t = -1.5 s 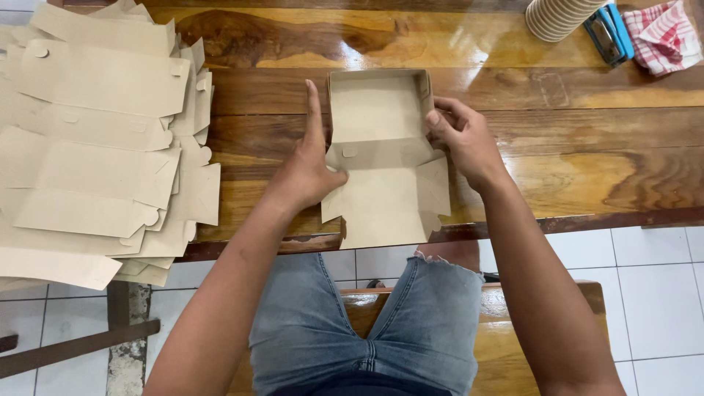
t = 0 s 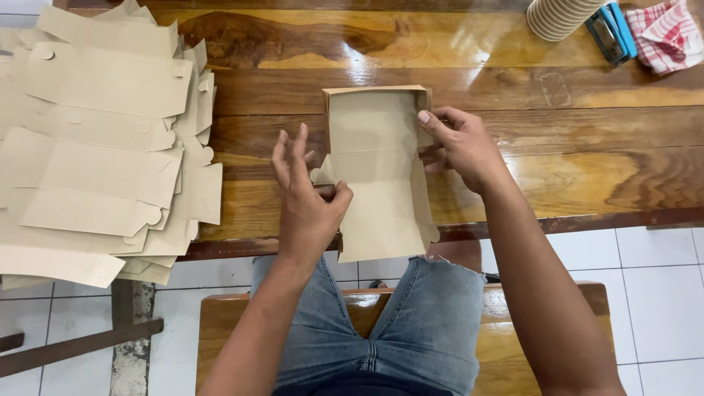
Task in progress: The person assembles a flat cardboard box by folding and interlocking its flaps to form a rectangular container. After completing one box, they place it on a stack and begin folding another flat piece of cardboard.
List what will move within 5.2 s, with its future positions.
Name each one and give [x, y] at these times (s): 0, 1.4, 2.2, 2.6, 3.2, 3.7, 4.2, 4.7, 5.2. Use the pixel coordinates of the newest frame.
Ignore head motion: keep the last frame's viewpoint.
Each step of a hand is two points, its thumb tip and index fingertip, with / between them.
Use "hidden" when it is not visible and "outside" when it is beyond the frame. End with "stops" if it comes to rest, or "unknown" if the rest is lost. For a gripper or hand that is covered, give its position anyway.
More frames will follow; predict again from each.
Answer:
partly folded brown cardboard clamshell box: [377, 172] [386, 175] stops
left hand: [341, 191]/[300, 127] [346, 189]/[320, 135] [352, 190]/[324, 135] [350, 187]/[322, 134] [354, 189]/[319, 136] [350, 183]/[317, 138] [355, 177]/[325, 137] [352, 179]/[322, 144] [350, 180]/[322, 144]
right hand: [419, 112]/[419, 121] [425, 130]/[425, 127] [424, 161]/[419, 132] [431, 172]/[420, 137] [430, 179]/[415, 128] [433, 191]/[429, 150] [420, 184]/[422, 169] [429, 181]/[457, 162] [432, 182]/[421, 159]

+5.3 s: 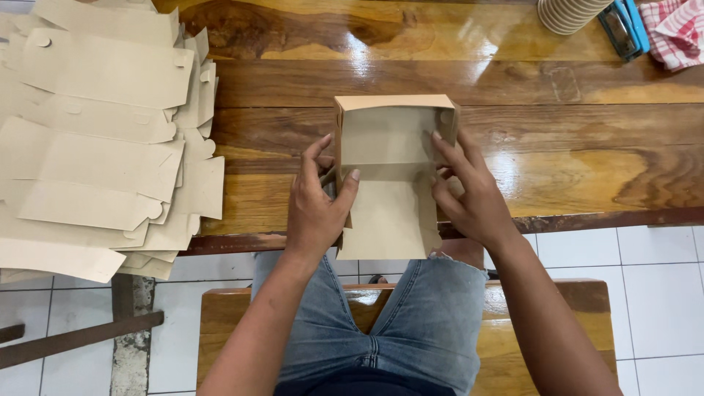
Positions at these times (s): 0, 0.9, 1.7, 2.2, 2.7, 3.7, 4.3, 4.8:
left hand: [354, 176]/[326, 138] [351, 175]/[324, 139] [443, 233]/[425, 194] [421, 219]/[407, 172] [409, 212]/[396, 169] [415, 209]/[417, 178] [421, 210]/[424, 177] [428, 211]/[427, 179]
right hand: [436, 177]/[434, 135] [425, 172]/[415, 155] [427, 172]/[416, 157] [438, 180]/[417, 155] [435, 178]/[419, 157] [427, 178]/[419, 155] [425, 177]/[419, 153] [432, 178]/[424, 153]

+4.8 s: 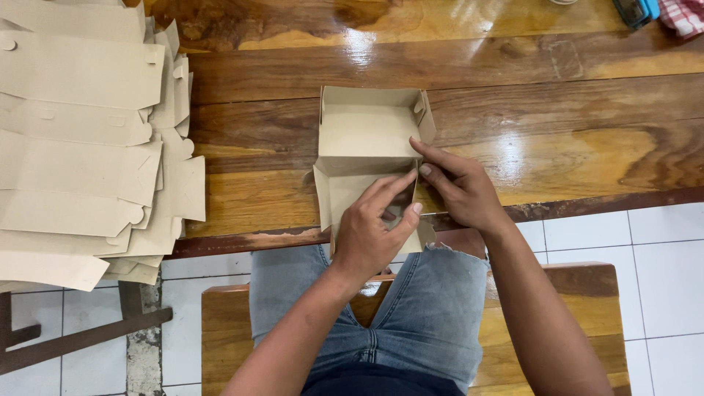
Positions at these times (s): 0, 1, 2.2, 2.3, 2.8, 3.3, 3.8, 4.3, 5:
partly folded brown cardboard clamshell box: [371, 166] [373, 165] [375, 165] [374, 165] [374, 165] [374, 165] [375, 165] [369, 136] [363, 136]
left hand: [416, 205]/[415, 171] [429, 207]/[419, 175] [431, 213]/[416, 175] [433, 214]/[412, 168] [430, 213]/[420, 174] [419, 255]/[427, 239] [308, 200]/[281, 134] [331, 167]/[304, 112] [334, 166]/[299, 112]
right hand: [422, 168]/[412, 142] [421, 170]/[419, 144] [427, 164]/[422, 145] [427, 165]/[422, 146] [426, 166]/[421, 145] [425, 167]/[418, 152] [430, 163]/[422, 150] [427, 127]/[415, 115] [328, 173]/[335, 136]

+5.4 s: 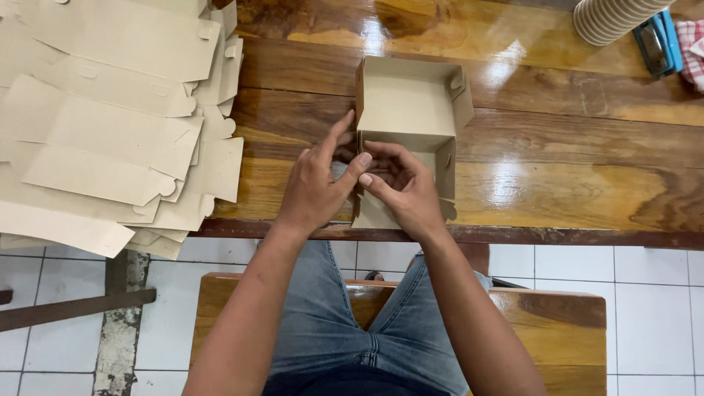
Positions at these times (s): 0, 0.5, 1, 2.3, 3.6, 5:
left hand: [370, 159]/[353, 111] [363, 151]/[352, 108] [366, 152]/[353, 112] [360, 145]/[360, 130] [355, 143]/[360, 134] [352, 144]/[346, 118]
right hand: [359, 179]/[368, 143] [378, 159]/[380, 134] [383, 159]/[382, 134] [376, 162]/[376, 135] [370, 161]/[365, 136] [371, 174]/[354, 157]

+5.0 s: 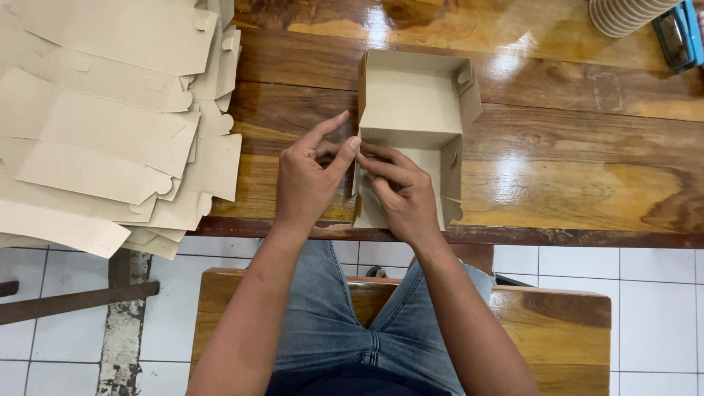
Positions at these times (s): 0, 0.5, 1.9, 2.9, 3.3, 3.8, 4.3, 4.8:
left hand: [353, 142]/[348, 114] [355, 142]/[348, 115] [364, 155]/[344, 93] [360, 154]/[352, 64] [361, 154]/[353, 66] [363, 154]/[349, 69] stops
right hand: [373, 173]/[356, 155] [376, 172]/[366, 147] [390, 181]/[381, 164] [442, 152]/[455, 176] [453, 152]/[456, 176] [446, 145]/[470, 179] [455, 151]/[451, 162] [451, 150]/[459, 170]

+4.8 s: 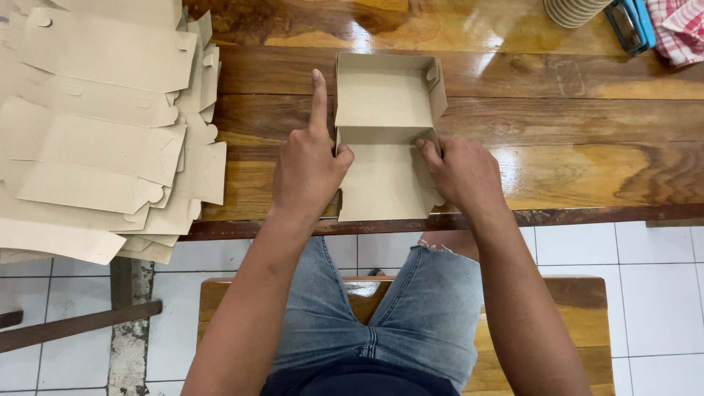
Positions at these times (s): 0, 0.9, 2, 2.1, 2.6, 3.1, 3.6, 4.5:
left hand: [338, 150]/[314, 73] [348, 202]/[336, 133] [345, 206]/[350, 161] [341, 202]/[349, 165] [348, 207]/[347, 162] [351, 201]/[348, 153] [347, 202]/[347, 154] [351, 191]/[351, 175]
right hand: [423, 141]/[434, 161] [433, 165]/[450, 126] [446, 197]/[436, 164] [446, 194]/[435, 162] [441, 209]/[437, 160] [438, 198]/[433, 160] [433, 200]/[433, 164] [428, 198]/[432, 161]

